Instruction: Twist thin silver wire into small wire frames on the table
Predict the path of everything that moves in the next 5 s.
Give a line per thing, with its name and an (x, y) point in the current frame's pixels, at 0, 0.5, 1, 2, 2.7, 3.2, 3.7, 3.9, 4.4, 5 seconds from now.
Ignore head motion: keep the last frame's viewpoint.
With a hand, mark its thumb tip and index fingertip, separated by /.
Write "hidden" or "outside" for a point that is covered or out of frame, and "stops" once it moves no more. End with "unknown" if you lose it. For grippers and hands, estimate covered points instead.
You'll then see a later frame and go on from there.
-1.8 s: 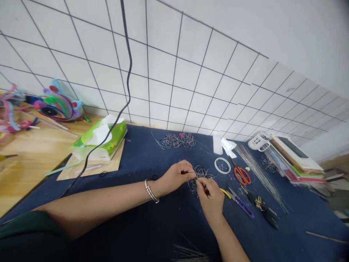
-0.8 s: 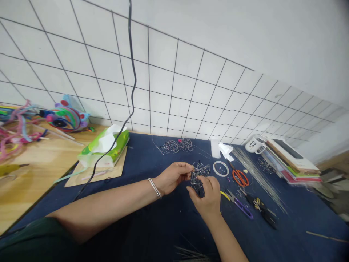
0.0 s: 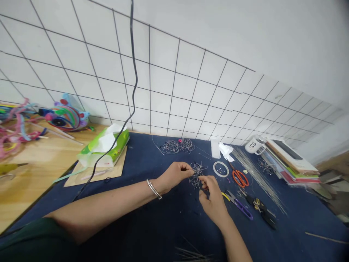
left hand: (194, 172)/(193, 175) (195, 176)/(195, 179) (196, 174)/(196, 177) (198, 178)/(197, 180) (199, 179)/(197, 182) (196, 175)/(195, 180) (197, 179)/(196, 184) stops
right hand: (203, 191)/(199, 178) (206, 186)/(201, 182) (211, 185)/(204, 183) (199, 187)/(201, 188) (205, 184)/(206, 189) (199, 189)/(196, 185) (206, 184)/(204, 178) (206, 184)/(204, 179) (206, 184)/(202, 180) (205, 183)/(201, 181)

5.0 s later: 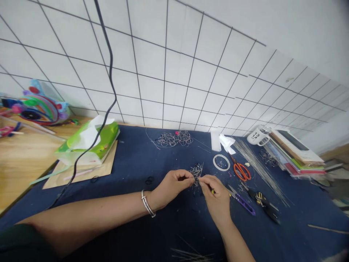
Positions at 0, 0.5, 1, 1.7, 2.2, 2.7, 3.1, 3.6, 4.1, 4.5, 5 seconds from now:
small looped silver wire frame: (196, 177) (197, 176) (195, 177) (195, 177) (189, 190) (183, 192) (182, 189) (187, 191) (192, 189) (191, 191) (194, 193)
left hand: (194, 180)/(195, 183) (193, 180)/(195, 180) (193, 183)/(193, 183) (191, 182)/(191, 186) (188, 180)/(186, 184) (191, 175)/(190, 179) (194, 179)/(191, 181) (191, 187)/(193, 184) (191, 182)/(189, 188) (189, 189)/(188, 197) (191, 187)/(191, 188)
right hand: (204, 182)/(199, 180) (202, 183)/(198, 181) (200, 184)/(198, 183) (199, 184)/(196, 183) (200, 183)/(201, 180) (197, 184)/(197, 182) (200, 185)/(199, 185) (195, 190)/(187, 189) (200, 183)/(194, 177) (198, 188)/(192, 188) (202, 186)/(200, 188)

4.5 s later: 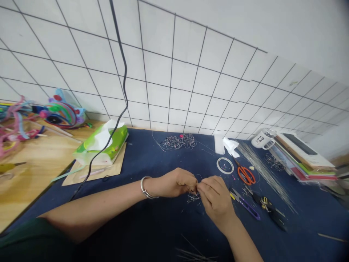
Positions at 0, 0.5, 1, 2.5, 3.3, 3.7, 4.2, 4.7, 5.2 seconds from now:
small looped silver wire frame: (195, 191) (198, 193) (192, 197) (188, 182) (189, 181) (193, 177) (196, 177) (195, 179) (199, 175)
left hand: (194, 189)/(193, 197) (196, 187)/(195, 189) (196, 188)/(193, 187) (188, 160)/(189, 160) (187, 173)/(189, 172) (190, 166)/(190, 163) (193, 171)/(194, 173) (194, 173)/(191, 176) (198, 171)/(195, 174)
right hand: (202, 189)/(196, 188) (206, 187)/(204, 188) (201, 188)/(198, 184) (205, 175)/(204, 179) (192, 185)/(192, 179) (201, 178)/(200, 177) (201, 182)/(200, 181) (199, 183)/(197, 183) (202, 183)/(201, 177)

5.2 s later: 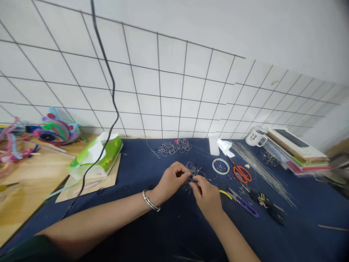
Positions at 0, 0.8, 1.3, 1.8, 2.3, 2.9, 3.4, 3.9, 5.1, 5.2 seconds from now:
small looped silver wire frame: (191, 177) (202, 186) (202, 176) (193, 184) (195, 177) (198, 173) (199, 183) (199, 179) (198, 188) (198, 190)
left hand: (189, 173)/(187, 176) (193, 177)/(193, 173) (189, 185)/(191, 181) (187, 174)/(183, 171) (188, 165)/(186, 164) (187, 168)/(189, 168) (196, 177)/(197, 177) (197, 178)/(196, 177) (194, 181)/(196, 180) (195, 183)/(197, 181)
right hand: (194, 184)/(194, 179) (214, 178)/(211, 177) (217, 176)/(213, 173) (204, 181)/(201, 179) (209, 177)/(204, 175) (209, 178)/(205, 173) (201, 184)/(197, 179) (199, 186)/(195, 181) (206, 181)/(204, 176) (206, 178)/(204, 174)

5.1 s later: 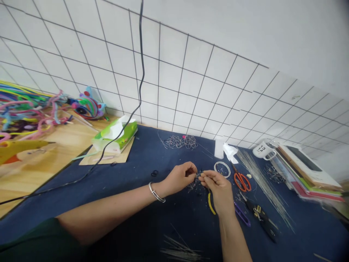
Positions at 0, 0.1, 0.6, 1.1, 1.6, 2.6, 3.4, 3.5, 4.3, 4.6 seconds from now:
small looped silver wire frame: (197, 182) (197, 183) (196, 184) (195, 175) (199, 173) (196, 182) (193, 186) (193, 186) (188, 186) (184, 188)
right hand: (206, 177)/(204, 173) (206, 175)/(205, 170) (206, 176)/(208, 166) (203, 181)/(200, 168) (199, 179)/(198, 170) (204, 178)/(200, 178) (202, 178)/(197, 179) (202, 178)/(197, 179) (198, 179)/(193, 178) (197, 179)/(195, 176)

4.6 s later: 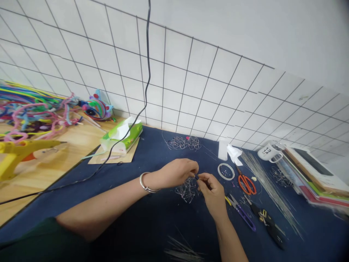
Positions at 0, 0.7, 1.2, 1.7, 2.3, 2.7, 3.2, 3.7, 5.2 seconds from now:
small looped silver wire frame: (188, 189) (188, 190) (192, 195) (189, 197) (190, 191) (193, 193) (197, 194) (199, 196) (197, 190)
left hand: (193, 174)/(195, 176) (197, 178)/(197, 177) (201, 182)/(200, 179) (202, 185)/(202, 185) (200, 177)/(199, 176) (202, 178)/(199, 179) (201, 185)/(204, 187) (202, 186)/(204, 187) (199, 184)/(197, 180)
right hand: (201, 181)/(199, 177) (198, 183)/(196, 183) (204, 180)/(202, 181) (203, 183)/(200, 182) (204, 184)/(203, 178) (209, 183)/(211, 177) (207, 187)/(205, 183) (209, 189)/(208, 184) (205, 189)/(201, 186)

